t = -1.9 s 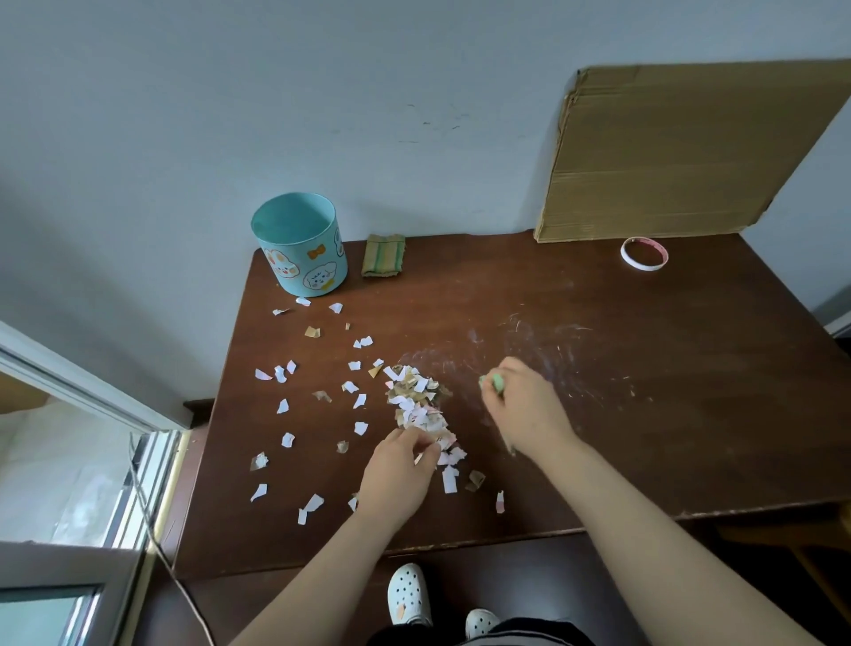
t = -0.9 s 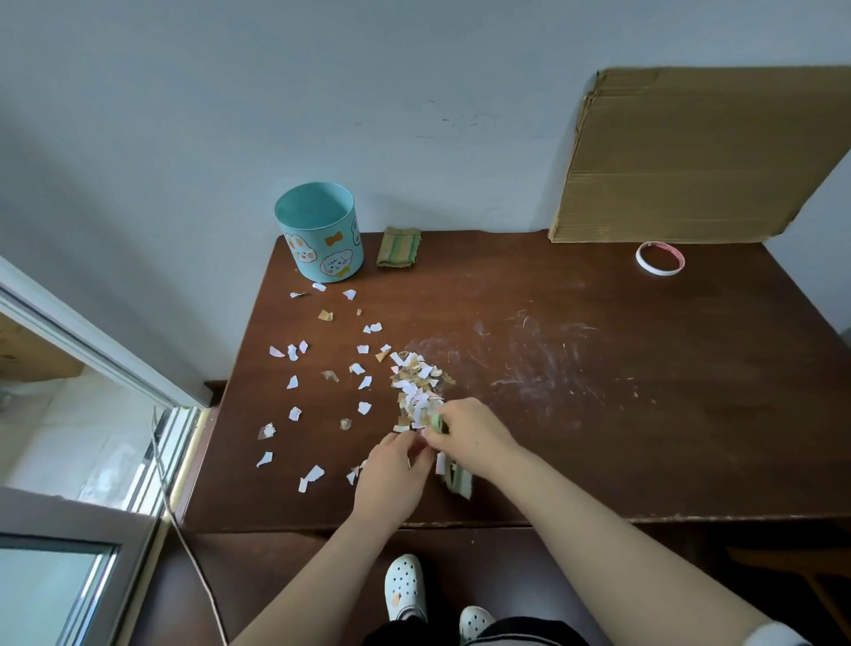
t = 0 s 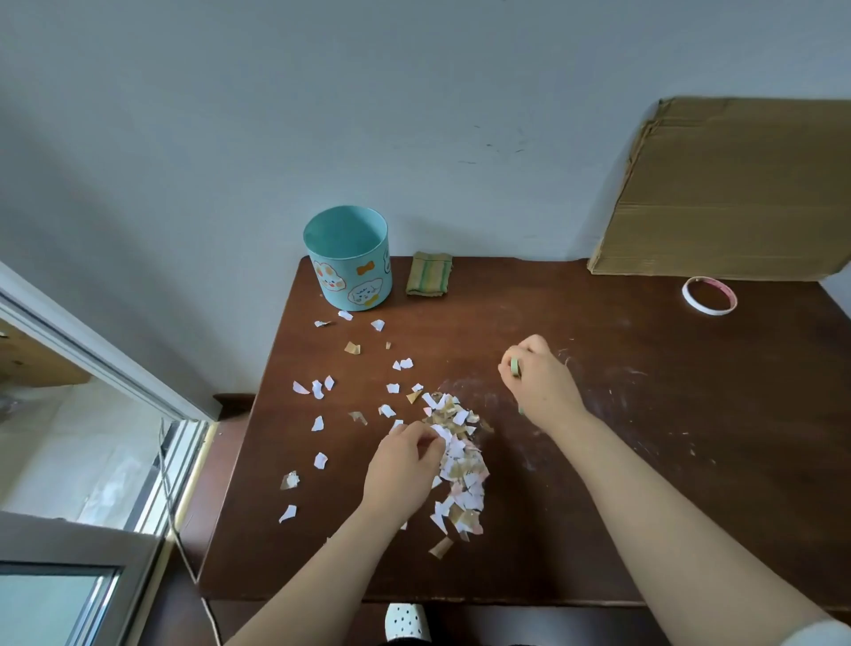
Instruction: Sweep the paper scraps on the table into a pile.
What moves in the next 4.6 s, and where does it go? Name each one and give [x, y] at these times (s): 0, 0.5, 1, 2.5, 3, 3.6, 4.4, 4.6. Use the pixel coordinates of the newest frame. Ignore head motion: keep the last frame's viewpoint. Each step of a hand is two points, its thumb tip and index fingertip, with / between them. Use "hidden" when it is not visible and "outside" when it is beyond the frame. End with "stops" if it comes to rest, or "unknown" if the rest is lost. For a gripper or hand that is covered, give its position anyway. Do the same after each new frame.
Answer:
small green hand brush: [516, 373] [448, 348] [409, 325] [356, 251] [358, 302] [320, 282] [348, 337] [360, 318]
teal cartoon bin: [350, 258] [350, 258] [350, 258] [285, 237] [276, 258] [240, 271] [276, 275] [296, 278]
left hand: [437, 432]/[440, 438] [401, 397]/[407, 404] [385, 343]/[381, 332] [296, 259]/[287, 257] [284, 276]/[275, 274] [251, 289]/[242, 286] [284, 292]/[274, 287] [303, 297]/[293, 293]
right hand: [506, 360]/[511, 372] [450, 344]/[449, 356] [414, 317]/[415, 328] [363, 256]/[361, 253] [367, 293]/[368, 305] [325, 275]/[327, 284] [360, 329]/[357, 339] [376, 309]/[367, 318]

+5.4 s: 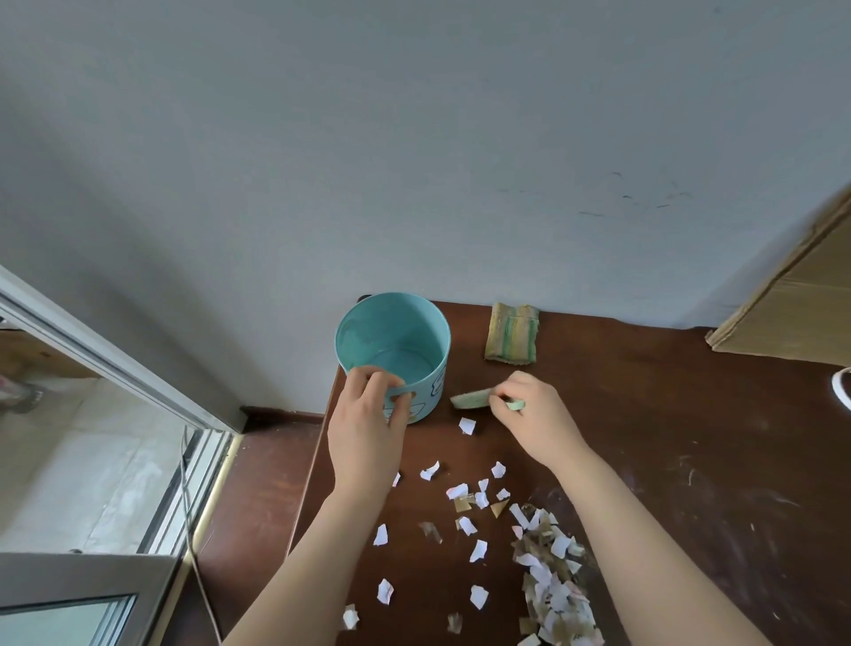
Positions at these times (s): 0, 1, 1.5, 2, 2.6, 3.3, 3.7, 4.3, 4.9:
small green hand brush: [476, 398] [502, 405] [490, 426] [509, 426] [517, 427] [430, 455] [424, 503] [362, 494] [380, 553]
left hand: [403, 399]/[397, 388] [440, 462]/[443, 456] [445, 460]/[448, 454] [472, 439]/[467, 438] [468, 494]/[473, 489] [406, 528]/[413, 522] [367, 551]/[375, 546] [334, 568]/[342, 562] [341, 580]/[347, 576]
right hand: [492, 392]/[486, 396] [509, 374]/[517, 363] [484, 397]/[490, 381] [514, 394]/[523, 385] [536, 415]/[531, 412] [448, 442]/[446, 449] [444, 494]/[443, 509] [381, 496]/[376, 498] [404, 551]/[400, 570]

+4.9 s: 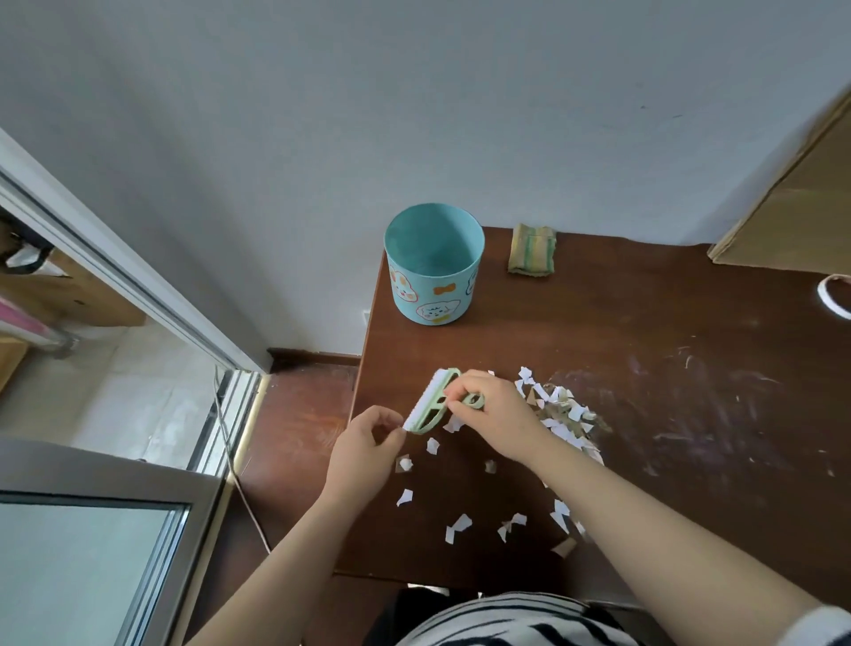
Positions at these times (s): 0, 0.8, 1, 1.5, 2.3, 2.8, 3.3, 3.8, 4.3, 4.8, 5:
small green hand brush: [433, 402] [461, 446] [457, 443] [475, 454] [430, 473] [427, 468] [442, 452] [494, 445] [536, 406] [486, 406] [513, 398]
left hand: [400, 428]/[406, 423] [391, 448]/[398, 445] [392, 451]/[399, 447] [392, 461]/[395, 457] [385, 476]/[388, 451] [377, 464]/[381, 443] [397, 442]/[392, 419] [444, 431]/[452, 426] [459, 437]/[473, 440] [418, 447]/[427, 438] [440, 434]/[445, 425]
right hand: [452, 402]/[451, 413] [481, 435]/[481, 444] [480, 432]/[474, 438] [504, 446]/[498, 451] [439, 494]/[433, 483] [435, 485]/[432, 477] [457, 477]/[449, 471] [519, 462]/[512, 466] [562, 423]/[551, 424] [504, 401]/[506, 414] [525, 395]/[528, 408]

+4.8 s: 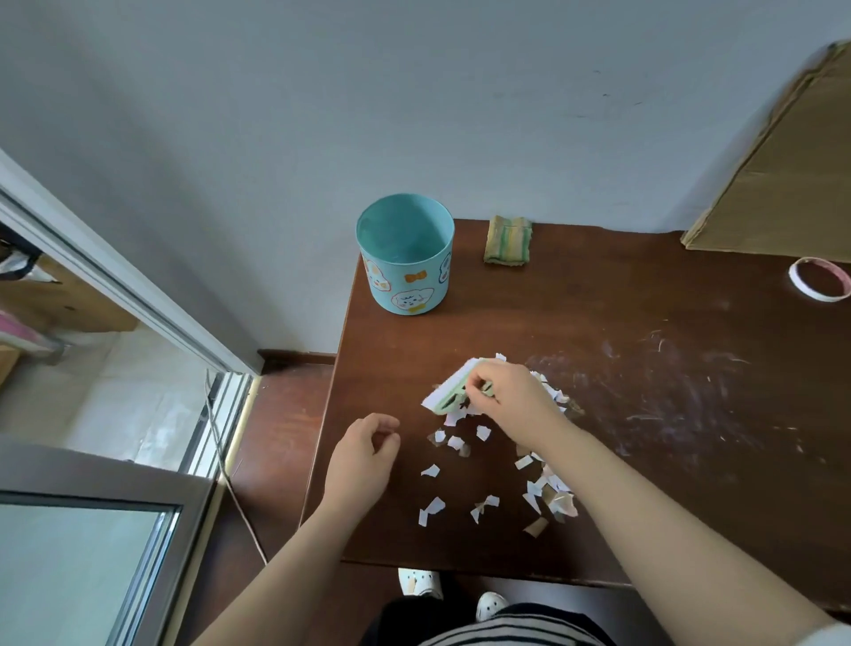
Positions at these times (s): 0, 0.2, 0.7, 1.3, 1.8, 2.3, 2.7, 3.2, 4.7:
small green hand brush: [456, 389] [480, 379] [508, 355] [501, 348] [510, 354] [508, 354] [506, 339] [533, 334] [547, 341]
translucent brown scrap: [441, 390] [441, 390] hidden hidden hidden [431, 382] [443, 366] hidden hidden
left hand: [392, 432]/[401, 424] [414, 419]/[419, 411] [454, 387]/[444, 382] [440, 380]/[439, 380] [449, 381]/[446, 383] [425, 366]/[425, 372] [442, 356]/[440, 361] [478, 379]/[493, 383] [485, 412]/[490, 396]
right hand: [473, 383]/[476, 396] [492, 377]/[496, 389] [522, 369]/[521, 378] [518, 361]/[514, 366] [526, 365]/[523, 371] [526, 363]/[521, 371] [525, 352]/[519, 355] [551, 349]/[543, 350] [567, 356]/[561, 359]

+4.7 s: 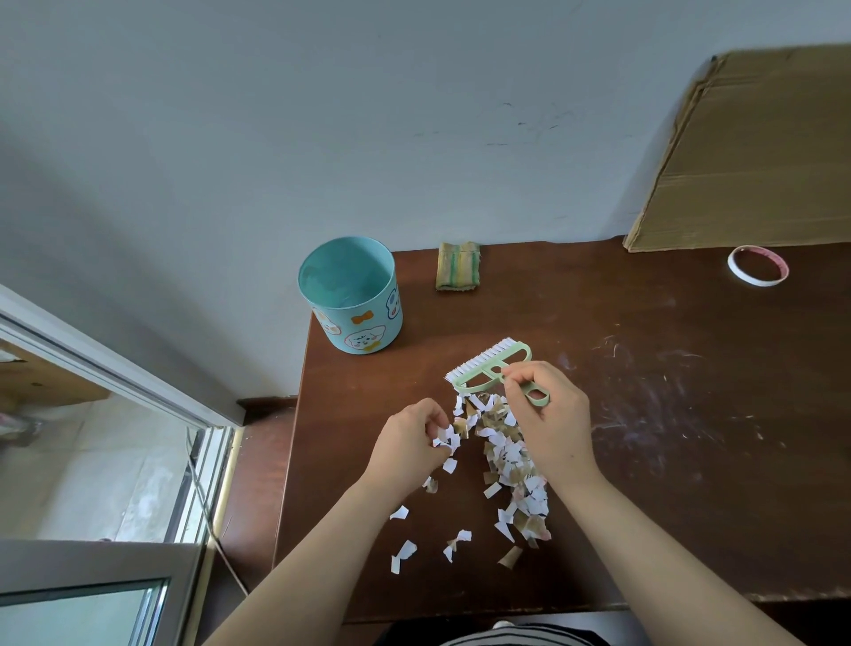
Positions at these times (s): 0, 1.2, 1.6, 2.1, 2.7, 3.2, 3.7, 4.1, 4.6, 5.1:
small green hand brush: [491, 368] [493, 372] [499, 373] [493, 370] [519, 371] [514, 369] [479, 354] [489, 349] [466, 380] [381, 476]
left hand: [445, 445]/[447, 429] [449, 417]/[447, 397] [443, 408]/[442, 399] [447, 419]/[429, 427] [447, 419]/[448, 401] [442, 416]/[442, 407] [451, 416]/[446, 409] [441, 417]/[435, 410] [417, 417]/[415, 417] [352, 457]/[356, 461]
right hand: [512, 380]/[505, 384] [514, 385]/[506, 388] [521, 387]/[513, 390] [511, 387]/[503, 390] [503, 396]/[502, 398] [497, 394]/[497, 396] [455, 436]/[458, 421] [469, 417]/[474, 413] [466, 386]/[468, 393] [390, 461]/[393, 469]

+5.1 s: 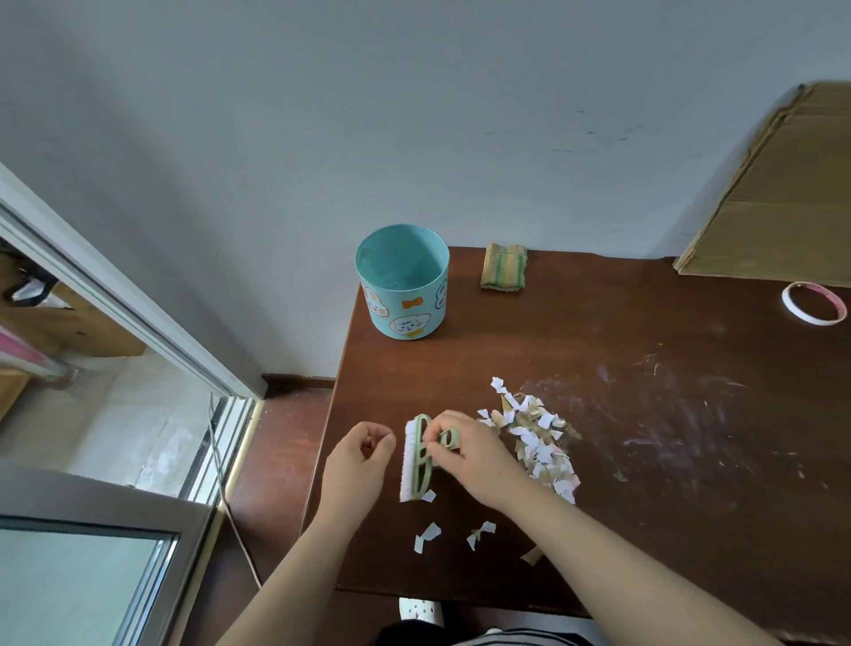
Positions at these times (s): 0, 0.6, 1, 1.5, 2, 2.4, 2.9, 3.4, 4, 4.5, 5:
small green hand brush: [419, 456] [413, 486] [457, 484] [495, 514] [522, 506] [475, 472] [455, 398] [511, 309] [472, 338] [502, 386] [525, 436]
teal cartoon bin: [403, 281] [403, 281] [403, 281] [403, 281] [403, 281] [403, 281] [403, 281] [403, 281] [406, 276] [419, 308] [454, 370]
pile of paper scraps: [536, 440] [536, 440] [536, 440] [532, 466] [539, 468] [532, 460] [532, 460] [532, 460] [532, 460] [532, 460] [539, 494]
left hand: [390, 434]/[395, 438] [388, 450]/[395, 456] [389, 470]/[398, 477] [416, 490]/[424, 498] [446, 489]/[457, 498] [422, 438]/[431, 446] [410, 391]/[419, 396] [442, 347]/[446, 345] [429, 312]/[424, 289] [426, 335]/[423, 329] [468, 409]/[463, 400]
right hand: [430, 442]/[431, 451] [425, 467]/[422, 476] [472, 464]/[469, 476] [506, 490]/[503, 502] [538, 481]/[536, 495] [485, 448]/[483, 458] [471, 377]/[470, 388] [525, 315]/[514, 315] [486, 350]/[476, 348] [522, 400]/[507, 397] [535, 441]/[525, 433]

